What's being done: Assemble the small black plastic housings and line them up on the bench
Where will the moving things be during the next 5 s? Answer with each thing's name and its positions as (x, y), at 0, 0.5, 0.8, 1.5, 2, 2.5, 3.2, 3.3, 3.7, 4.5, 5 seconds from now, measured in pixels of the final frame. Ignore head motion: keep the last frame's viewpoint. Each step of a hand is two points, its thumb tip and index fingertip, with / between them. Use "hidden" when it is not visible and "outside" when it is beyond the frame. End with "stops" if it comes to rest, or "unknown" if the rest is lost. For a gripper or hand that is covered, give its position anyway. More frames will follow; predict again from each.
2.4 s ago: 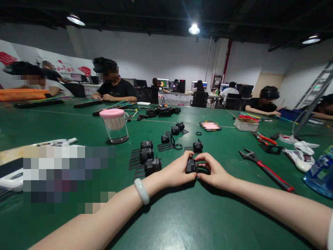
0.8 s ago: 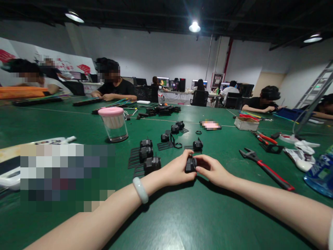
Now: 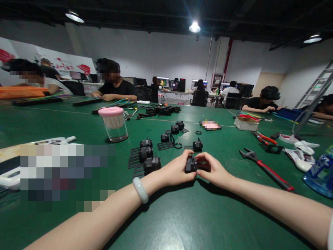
right hand: (198, 173)/(196, 160) (199, 173)/(196, 161) (199, 172)/(195, 161) (198, 168)/(194, 160) (198, 166)/(195, 157) (200, 172)/(197, 160) (198, 166)/(195, 160) (199, 165)/(195, 159) (201, 170)/(197, 158) (198, 167)/(195, 159) (199, 165)/(194, 159)

